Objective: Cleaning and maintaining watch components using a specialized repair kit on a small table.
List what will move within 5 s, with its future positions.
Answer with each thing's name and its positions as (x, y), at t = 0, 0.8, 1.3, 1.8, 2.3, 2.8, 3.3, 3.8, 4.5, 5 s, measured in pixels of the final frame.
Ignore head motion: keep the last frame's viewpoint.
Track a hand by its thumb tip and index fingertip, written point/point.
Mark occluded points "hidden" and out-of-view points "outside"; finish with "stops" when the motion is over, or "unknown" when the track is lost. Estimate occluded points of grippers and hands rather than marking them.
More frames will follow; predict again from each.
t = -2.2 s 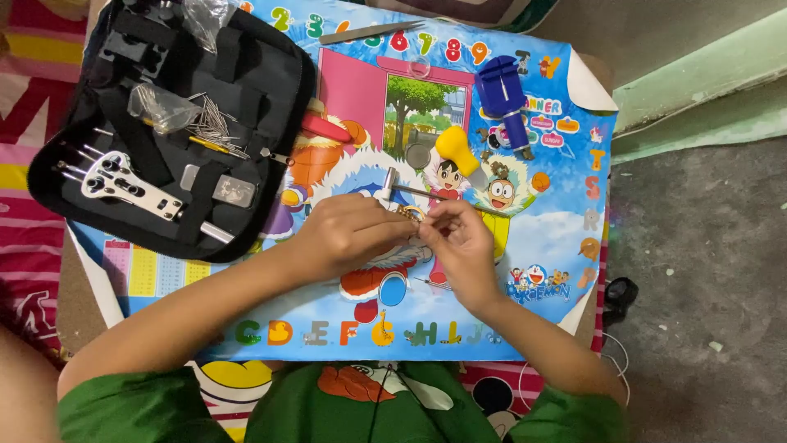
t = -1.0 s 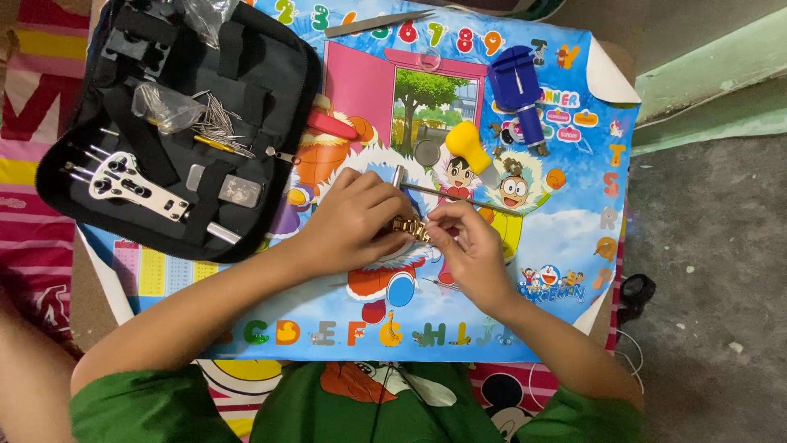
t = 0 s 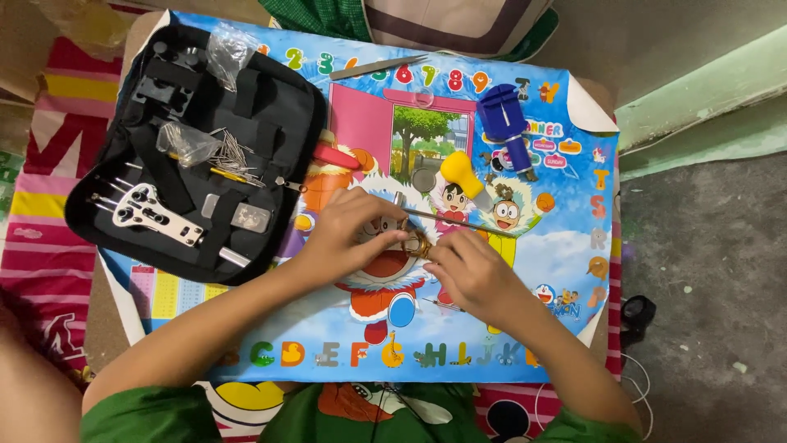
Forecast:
gold metal wristwatch: (418, 245) (419, 248) (417, 251) (411, 249) (411, 256) (412, 266) (413, 263) (418, 265) (417, 258) (419, 257)
left hand: (405, 233)/(404, 217) (404, 233)/(400, 217) (402, 235)/(399, 221) (410, 253)/(406, 235) (417, 267)/(414, 245) (418, 278)/(416, 257) (417, 267)/(415, 254) (421, 269)/(413, 260) (419, 261)/(408, 250) (418, 262)/(418, 252)
right hand: (430, 262)/(427, 254) (436, 263)/(433, 256) (449, 255)/(456, 245) (429, 261)/(435, 251) (426, 264)/(423, 259) (425, 270)/(424, 264) (421, 269)/(419, 264) (420, 272)/(428, 269) (429, 265)/(427, 243) (424, 264)/(435, 240)

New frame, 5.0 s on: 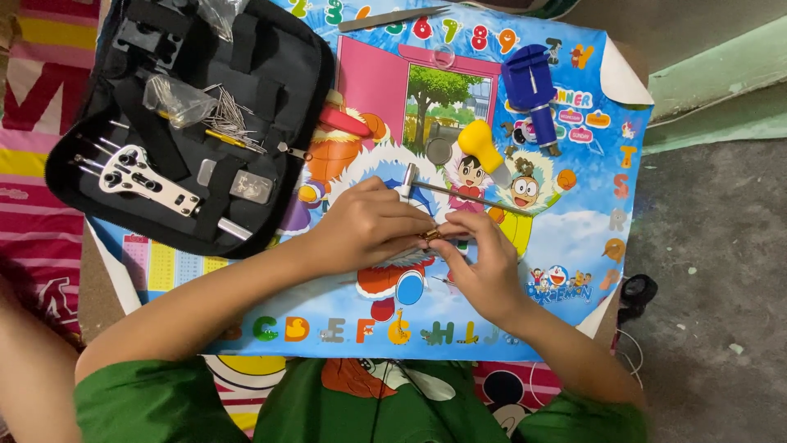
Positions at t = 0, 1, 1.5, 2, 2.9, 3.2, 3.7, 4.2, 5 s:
gold metal wristwatch: (430, 235) (425, 244) (435, 225) (434, 226) (425, 210) (429, 213) (428, 222) stops
left hand: (430, 242)/(430, 230) (429, 244)/(430, 230) (431, 243)/(426, 234) (430, 233)/(430, 234) (419, 229)/(421, 220) (419, 226)/(424, 219) (422, 229)/(426, 224) (419, 228)/(426, 227) (426, 229)/(429, 223)
right hand: (434, 242)/(448, 218) (434, 234)/(433, 233) (439, 233)/(446, 229) (436, 236)/(441, 236) (440, 230)/(429, 222) (444, 232)/(444, 219) (428, 235)/(430, 233) stops

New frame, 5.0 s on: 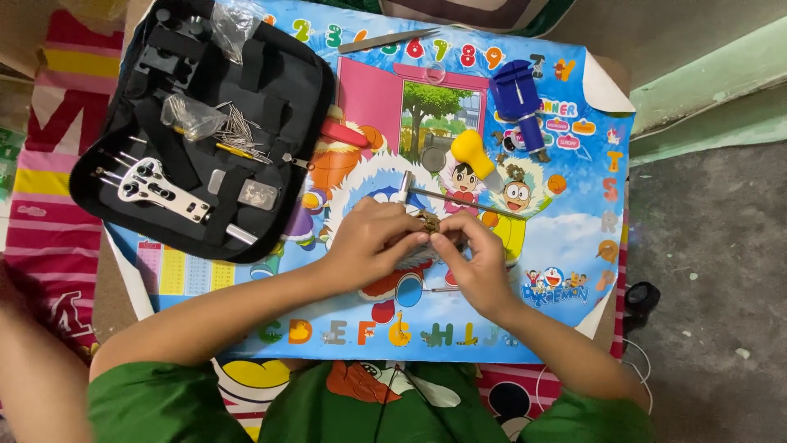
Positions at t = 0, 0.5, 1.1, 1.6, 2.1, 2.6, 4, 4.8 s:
gold metal wristwatch: (427, 225) (423, 246) (428, 250) (428, 235) (417, 258) (409, 266) (411, 265) (419, 255)
left hand: (424, 234)/(427, 228) (423, 235)/(414, 253) (421, 251)/(410, 260) (427, 251)/(423, 246) (422, 268)/(412, 263) (413, 276)/(406, 271) (417, 273)/(405, 280) (413, 256)/(406, 266)
right hand: (434, 236)/(433, 237) (421, 255)/(426, 233) (443, 262)/(443, 243) (443, 253)/(432, 218) (429, 274)/(417, 264) (423, 279)/(407, 272) (417, 276)/(411, 283) (428, 267)/(436, 259)

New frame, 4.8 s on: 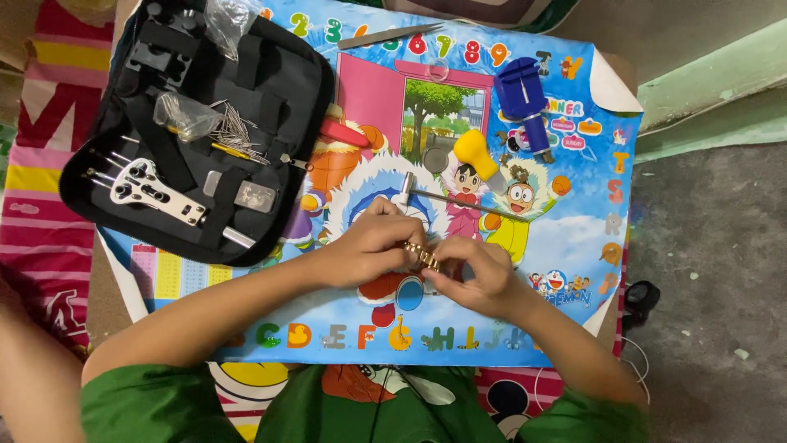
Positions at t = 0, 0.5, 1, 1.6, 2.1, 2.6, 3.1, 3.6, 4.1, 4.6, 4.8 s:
gold metal wristwatch: (422, 255) (420, 254) (440, 244) (440, 235) (436, 234) (449, 214) (445, 224) (415, 246) (425, 247) (429, 240) (426, 235)
left hand: (416, 256)/(409, 266) (415, 254)/(416, 264) (428, 248)/(433, 244) (428, 236)/(426, 234) (429, 239)/(419, 238) (414, 215)/(419, 219) (409, 220)/(402, 246) (430, 262)/(424, 248) (423, 243)/(428, 239) (424, 243)/(430, 233) (419, 232)/(425, 224)
right hand: (430, 266)/(439, 259) (418, 263)/(426, 256) (435, 244)/(439, 236) (442, 242)/(444, 225) (444, 248)/(443, 231) (486, 218)/(474, 197) (492, 230)/(484, 215) (460, 242)/(450, 240) (443, 240)/(442, 236) (442, 242)/(462, 230) (451, 232)/(466, 221)

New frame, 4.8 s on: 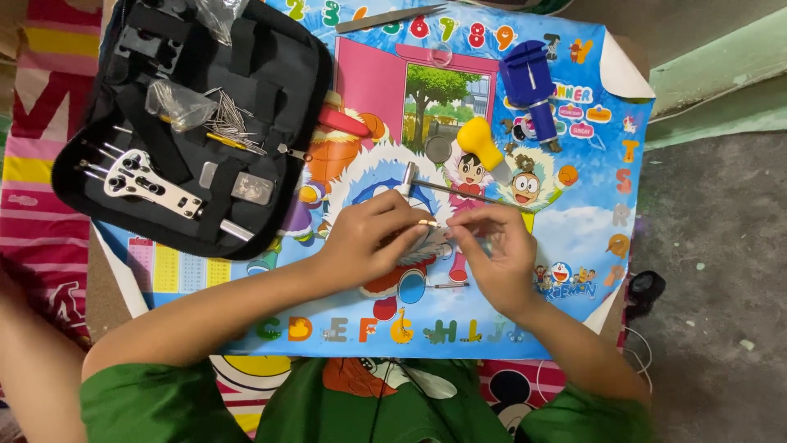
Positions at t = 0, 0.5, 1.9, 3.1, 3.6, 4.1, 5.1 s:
gold metal wristwatch: (428, 230) (380, 188) (453, 88) (450, 73) (451, 74) (429, 81) (429, 81)
yellow plastic tool: (480, 141) (480, 141) (511, 105) (520, 92) stops
left hand: (421, 226)/(427, 219) (386, 177)/(398, 165) (459, 101)/(447, 69) (424, 105)/(438, 79) (443, 126)/(440, 91) (230, 94)/(211, 75) (52, 164)/(57, 123)
right hand: (453, 227)/(470, 216) (419, 272)/(429, 275) (459, 144)/(456, 143) (482, 135)/(488, 136) (496, 111)/(502, 113) (502, 121)/(503, 120) (501, 132)/(499, 127)

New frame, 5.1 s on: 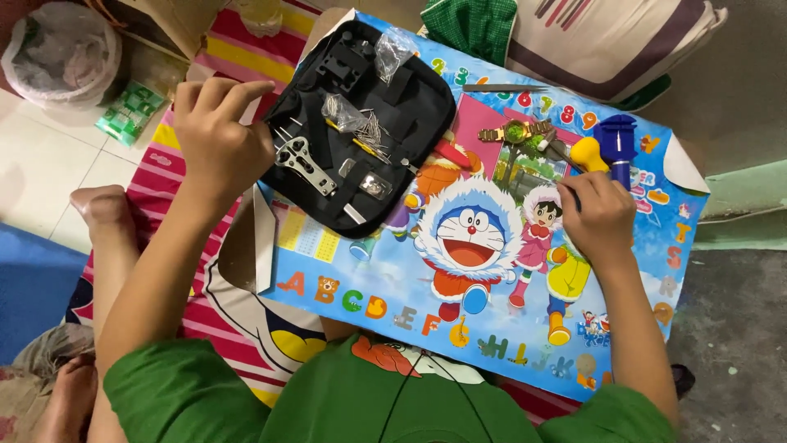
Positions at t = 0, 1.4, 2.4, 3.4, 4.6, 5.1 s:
left hand: (248, 113)/(268, 86) (181, 82)/(171, 103) (183, 70)/(169, 38) (236, 104)/(219, 43) (543, 58)/(510, 78) (528, 105)/(531, 87)
right hand: (566, 185)/(565, 180) (566, 188)/(567, 183) (474, 177)/(464, 189) (457, 212)/(471, 220) (542, 263)/(541, 248) (552, 267)/(548, 248)

